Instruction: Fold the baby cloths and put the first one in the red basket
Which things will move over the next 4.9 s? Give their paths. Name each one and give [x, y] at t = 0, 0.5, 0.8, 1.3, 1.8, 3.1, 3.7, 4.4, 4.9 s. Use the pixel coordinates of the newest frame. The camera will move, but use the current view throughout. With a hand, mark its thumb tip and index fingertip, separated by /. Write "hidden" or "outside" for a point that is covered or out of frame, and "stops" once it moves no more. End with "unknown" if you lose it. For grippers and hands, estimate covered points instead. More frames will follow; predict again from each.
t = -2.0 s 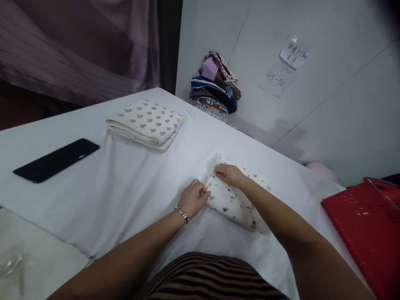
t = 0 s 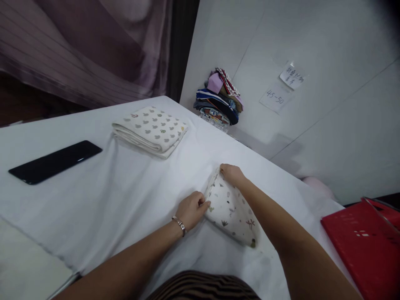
white baby cloth with flamingo and palm print: [233, 208] [232, 208] [233, 207] [233, 206] [233, 208] [233, 207] [235, 208] [242, 205] [244, 205]
left hand: [208, 203]/[202, 206] [208, 203]/[204, 205] [208, 202]/[205, 204] [207, 202]/[204, 206] [208, 204]/[205, 196] [205, 202]/[204, 200] [226, 194]/[223, 182] [226, 192]/[221, 180] [242, 193]/[237, 177]
right hand: [222, 170]/[222, 171] [222, 171]/[221, 172] [222, 171]/[222, 171] [223, 168]/[223, 169] [222, 168]/[221, 164] [222, 168]/[221, 164] [229, 177]/[230, 168] [280, 203]/[276, 199] [277, 212]/[273, 208]

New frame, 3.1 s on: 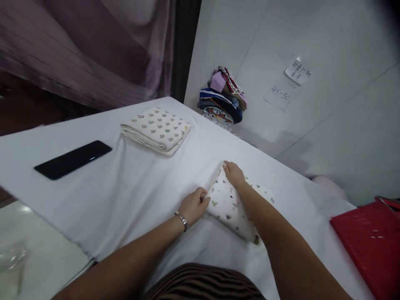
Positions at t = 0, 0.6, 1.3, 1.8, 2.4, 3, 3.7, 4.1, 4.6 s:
white baby cloth with flamingo and palm print: [236, 204] [238, 205] [245, 202] [248, 203] [241, 200] [241, 202] [244, 204] [248, 210] [250, 210]
left hand: [208, 199]/[207, 197] [229, 192]/[226, 180] [229, 189]/[224, 178] [245, 190]/[240, 175] [246, 188]/[241, 174] [235, 178]/[230, 166] [219, 184]/[210, 184] [223, 197]/[214, 194] [215, 224]/[208, 222]
right hand: [225, 166]/[224, 162] [232, 175]/[233, 166] [285, 201]/[280, 197] [281, 210]/[278, 206] [271, 190]/[270, 187] [270, 191]/[269, 190] [274, 231]/[275, 220] [282, 237]/[283, 226] [258, 236]/[257, 220]

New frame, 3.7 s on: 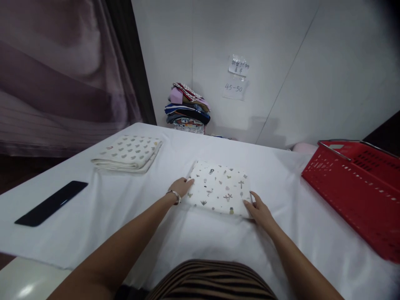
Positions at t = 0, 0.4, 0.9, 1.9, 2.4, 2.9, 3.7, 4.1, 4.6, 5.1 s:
left hand: [193, 180]/[188, 184] [197, 189]/[191, 190] [193, 213]/[187, 214] [198, 179]/[193, 182] [198, 178]/[194, 181] [198, 173]/[194, 177] [202, 166]/[198, 168] [201, 164]/[197, 166] [199, 164]/[196, 167] [200, 164]/[198, 162]
right hand: [247, 201]/[250, 192] [255, 203]/[257, 194] [233, 209]/[232, 197] [233, 209]/[232, 198] unknown

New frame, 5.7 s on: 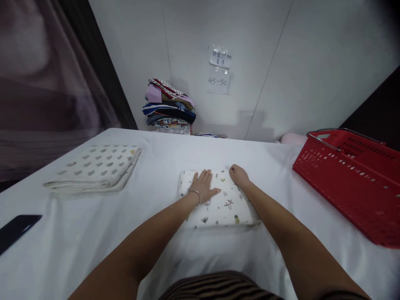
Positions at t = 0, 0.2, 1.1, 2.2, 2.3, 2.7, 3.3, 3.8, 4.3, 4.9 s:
white baby cloth with flamingo and palm print: [216, 197] [216, 198] [213, 198] [213, 198] [213, 198] [213, 198] [214, 199] [211, 202] [206, 207] [210, 210]
left hand: [220, 189]/[212, 174] [220, 189]/[213, 174] [207, 177]/[201, 169] [200, 177]/[195, 168] [197, 178]/[192, 169] [196, 177]/[191, 168] [186, 188]/[177, 185] [186, 187]/[176, 182] unknown
right hand: [232, 170]/[230, 170] [223, 174]/[220, 167] [213, 180]/[215, 170] [223, 176]/[225, 169] [224, 176]/[227, 169] [225, 175]/[228, 168] [245, 191]/[249, 186] [243, 209]/[242, 200] [226, 181]/[225, 174] [215, 181]/[219, 177]

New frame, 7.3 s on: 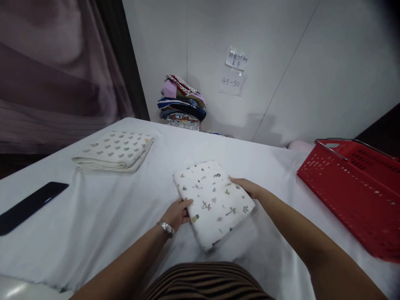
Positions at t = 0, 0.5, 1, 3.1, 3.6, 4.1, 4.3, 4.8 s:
white baby cloth with flamingo and palm print: [212, 201] [215, 202] [218, 206] outside [313, 194] stops
left hand: [194, 200]/[194, 199] [199, 195]/[197, 194] [218, 200]/[210, 194] unknown
right hand: [231, 179]/[226, 186] [227, 185]/[228, 184] [223, 198]/[223, 193] outside [398, 166]/[393, 164] [250, 207]/[245, 210] [218, 223]/[211, 230] unknown

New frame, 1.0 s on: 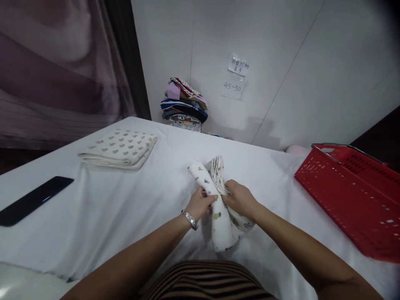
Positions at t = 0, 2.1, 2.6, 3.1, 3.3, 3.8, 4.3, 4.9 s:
white baby cloth with flamingo and palm print: [219, 204] outside [307, 187] stops
cream baby cloth with mushroom print: [121, 148] [121, 148] [121, 148] [121, 148] [121, 148] [122, 150] [120, 148] [179, 193]
right hand: [224, 196]/[225, 191] [392, 181]/[391, 178] [385, 169]/[381, 167] [250, 204]/[245, 207] [220, 218]/[214, 224] unknown

